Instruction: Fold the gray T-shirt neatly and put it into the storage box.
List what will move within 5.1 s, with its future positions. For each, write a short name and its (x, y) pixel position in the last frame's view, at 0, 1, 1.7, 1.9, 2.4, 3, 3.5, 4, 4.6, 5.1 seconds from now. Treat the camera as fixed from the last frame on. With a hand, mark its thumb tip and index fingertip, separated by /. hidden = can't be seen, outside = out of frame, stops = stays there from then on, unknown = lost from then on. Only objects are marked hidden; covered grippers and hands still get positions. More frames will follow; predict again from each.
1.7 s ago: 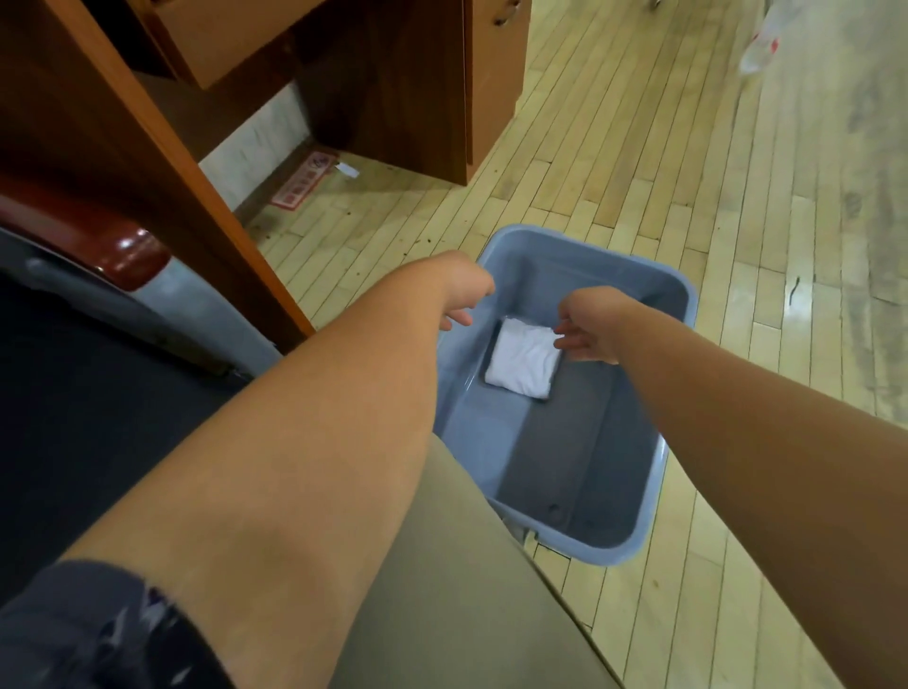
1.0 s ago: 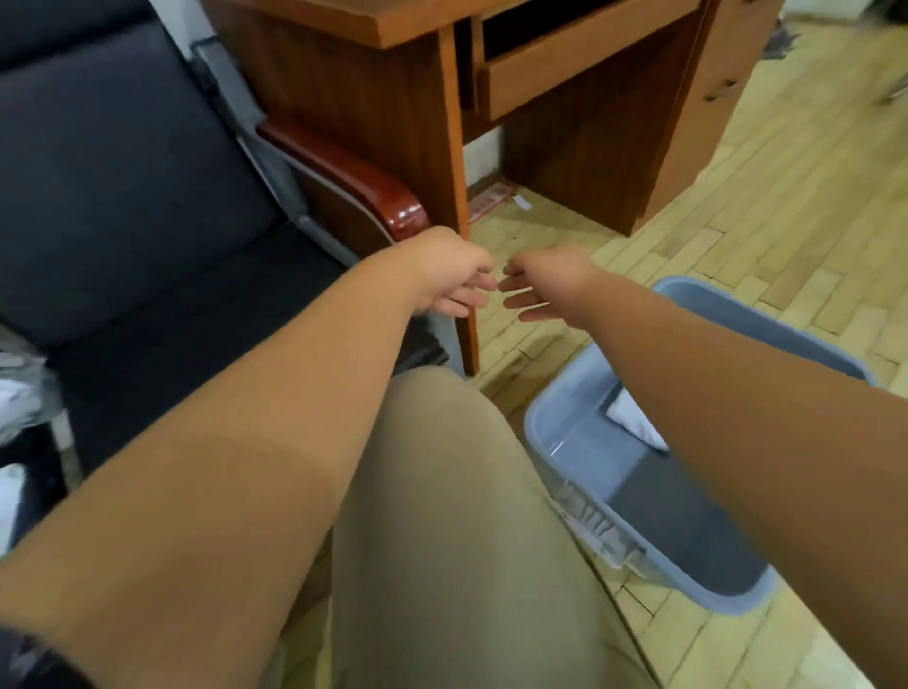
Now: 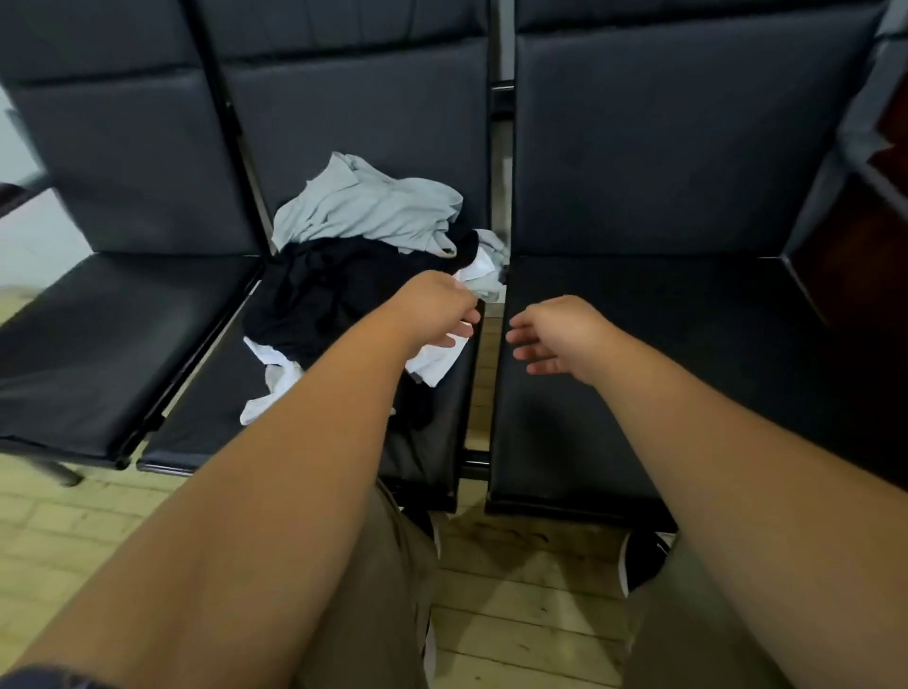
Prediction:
gray sleeveless T-shirt: (366, 210) (363, 205) (453, 254) (485, 275) (593, 349) (627, 342) (620, 318) (619, 324) (626, 350) (628, 357)
left hand: (471, 301)/(475, 308) (420, 262)/(406, 227) (452, 215)/(468, 208) (473, 220)/(471, 201) (563, 192)/(563, 217) (588, 205)/(597, 222) (540, 229)/(543, 246) (507, 278)/(523, 268) (645, 291)/(638, 182) (658, 298)/(692, 251)
right hand: (520, 318)/(511, 324) (467, 273)/(469, 272) (461, 248)/(452, 239) (520, 229)/(505, 236) (681, 223)/(656, 232) (674, 261)/(678, 261) (715, 213)/(684, 226) (752, 199)/(722, 229) (679, 224)/(614, 259) (718, 205)/(603, 279)

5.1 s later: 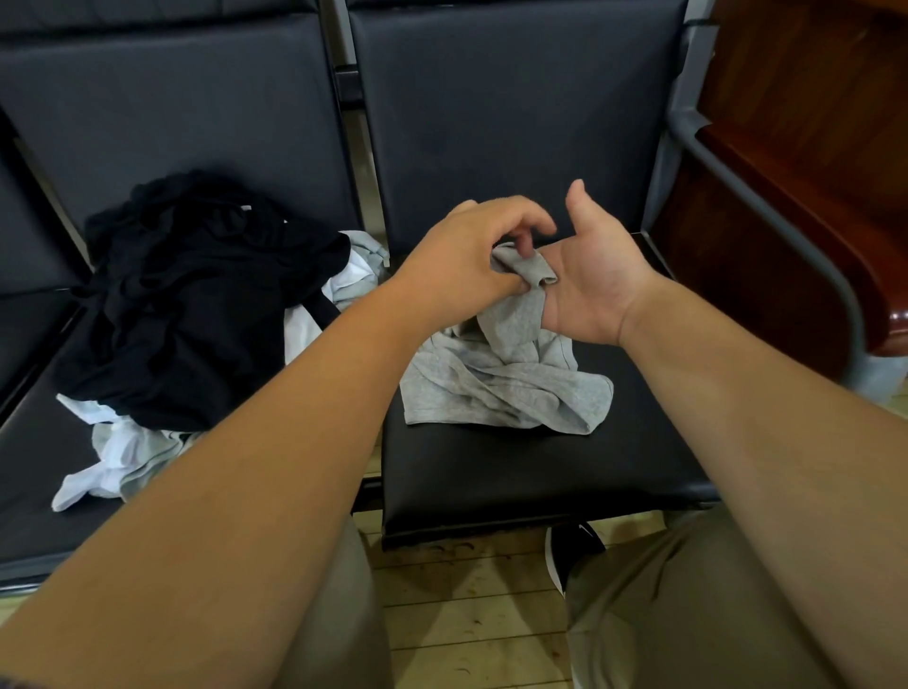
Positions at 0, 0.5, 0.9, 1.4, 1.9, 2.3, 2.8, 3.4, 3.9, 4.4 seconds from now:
gray sleeveless T-shirt: (508, 352) (497, 347) (481, 341) (500, 351) (458, 307) (473, 263) (493, 118) (858, 227) (622, 266) (569, 314)
left hand: (527, 285)/(551, 231) (465, 222)/(468, 218) (427, 203)/(414, 208) (517, 299)/(480, 278) (395, 167)/(402, 182) (383, 134)/(388, 152) outside unknown
right hand: (569, 181)/(471, 271) (488, 280)/(469, 296) (482, 297)/(486, 302) (501, 261)/(503, 262) (529, 321)/(522, 332) (623, 221)/(612, 218) outside unknown

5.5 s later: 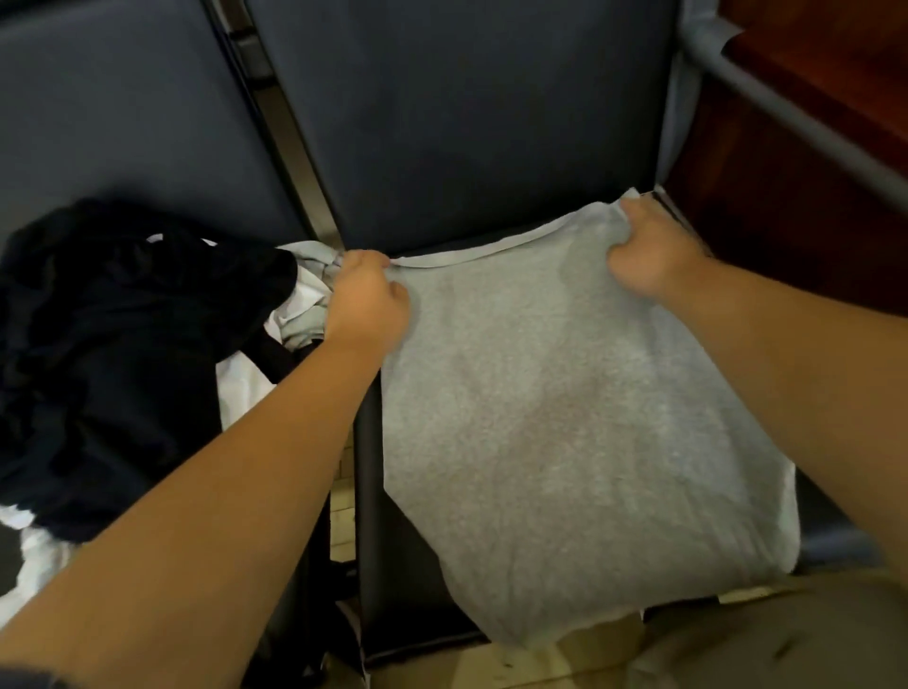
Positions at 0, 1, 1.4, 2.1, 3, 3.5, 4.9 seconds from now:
gray sleeveless T-shirt: (567, 419) (557, 412) (556, 437) (547, 469) (535, 417) (560, 411) (578, 417)
left hand: (392, 285)/(386, 265) (414, 295)/(406, 306) (420, 457)/(384, 442) (460, 514)/(437, 492) (420, 417)/(419, 367) (524, 456)/(509, 384) (547, 549)/(514, 443)
right hand: (616, 245)/(620, 210) (567, 302)/(603, 255) (550, 403)/(575, 368) (527, 455)/(540, 413) (563, 460)/(551, 426) (723, 380)/(726, 379) (795, 479)/(791, 421)

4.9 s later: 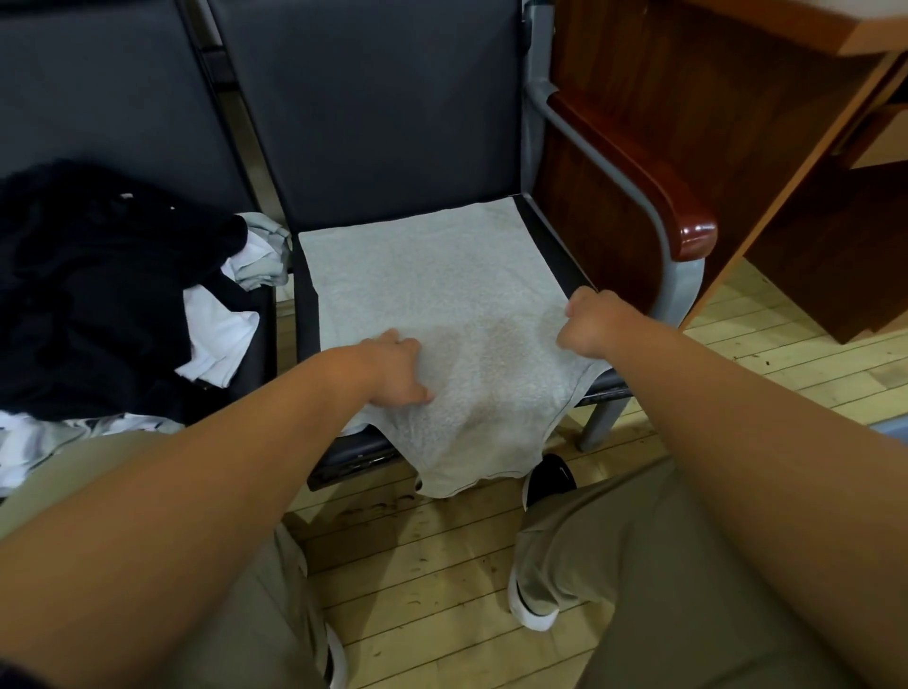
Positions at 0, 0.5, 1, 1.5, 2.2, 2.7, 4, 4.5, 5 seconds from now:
gray sleeveless T-shirt: (461, 330) (452, 338) (439, 339) (443, 349) (459, 341) (454, 299) (432, 273) (441, 278) (415, 290)
left hand: (434, 395)/(415, 341) (407, 396)/(386, 361) (429, 515)/(389, 490) (439, 504)/(426, 503) (452, 410)/(461, 432) (385, 236)/(390, 244) (462, 326)/(473, 320) (447, 315)/(448, 310) (321, 316)/(315, 321)
right hand: (575, 338)/(579, 313) (565, 347)/(577, 356) (529, 464)/(549, 441) (532, 484)/(535, 463) (549, 401)/(549, 418) (511, 238)/(498, 242) (519, 277)/(529, 265) (544, 266)/(549, 248) (434, 282)/(441, 288)

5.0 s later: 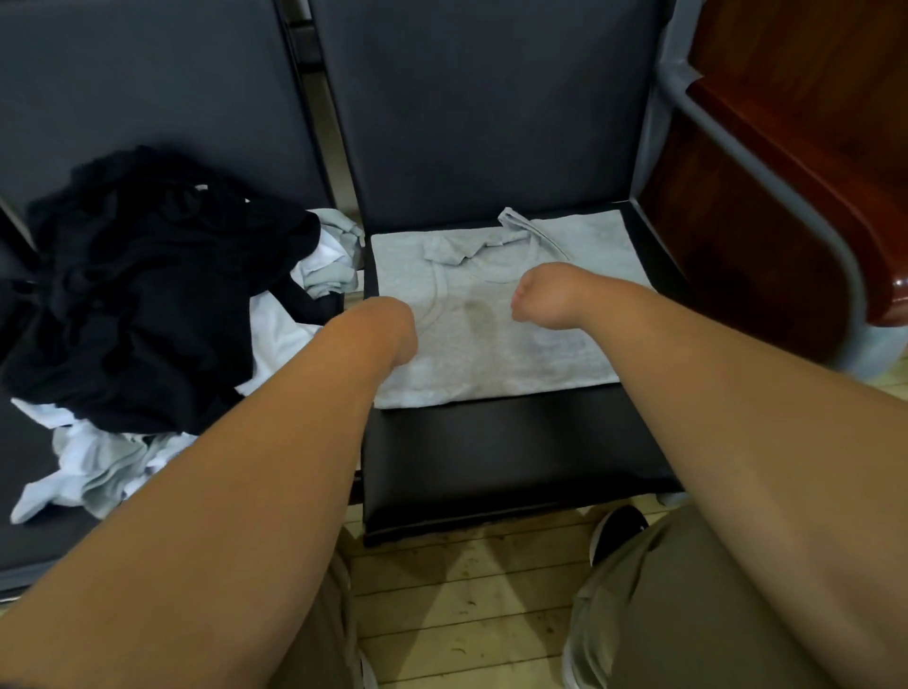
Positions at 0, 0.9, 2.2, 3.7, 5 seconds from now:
gray sleeveless T-shirt: (497, 313) (490, 323) (513, 320) (492, 285) (540, 312)
left hand: (392, 341)/(385, 343) (443, 256)/(426, 212) (489, 241)/(501, 192) (397, 425)/(381, 427) (542, 376)/(539, 386)
right hand: (525, 312)/(533, 321) (518, 269)/(523, 277) (561, 266)/(562, 272) (370, 309)/(382, 307) (504, 219)/(499, 227)

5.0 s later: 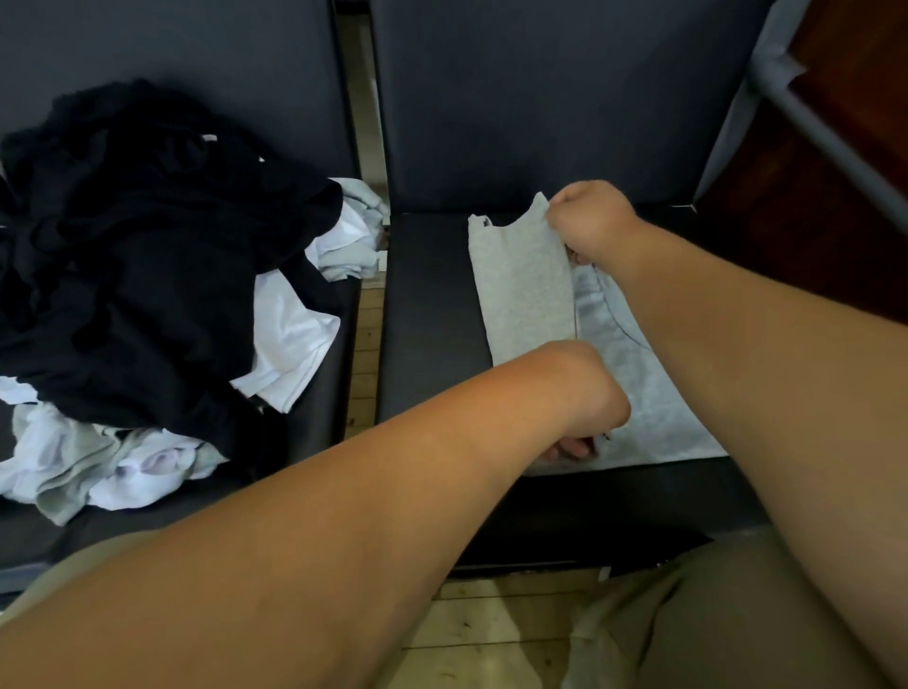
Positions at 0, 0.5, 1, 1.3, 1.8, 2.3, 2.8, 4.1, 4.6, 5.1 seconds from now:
gray sleeveless T-shirt: (589, 327) (594, 354) (538, 349) (528, 333) (534, 328) (510, 331) (471, 330) (505, 335) (512, 310) (499, 311)
left hand: (602, 413)/(598, 426) (588, 432)/(554, 322) (438, 399)/(459, 318) (648, 513)/(654, 442) (634, 451)/(626, 461) (523, 376)/(490, 404) (429, 388)/(408, 400) (464, 358)/(480, 383) (437, 272)/(485, 284) (446, 294)/(446, 295)
right hand: (561, 215)/(551, 223) (573, 239)/(567, 243) (622, 249)/(614, 250) (626, 291)/(646, 280) (621, 266)/(622, 265) (557, 218)/(559, 191) (506, 219)/(506, 214) (571, 392)/(559, 409) (587, 292)/(559, 282) (534, 276)/(544, 269)

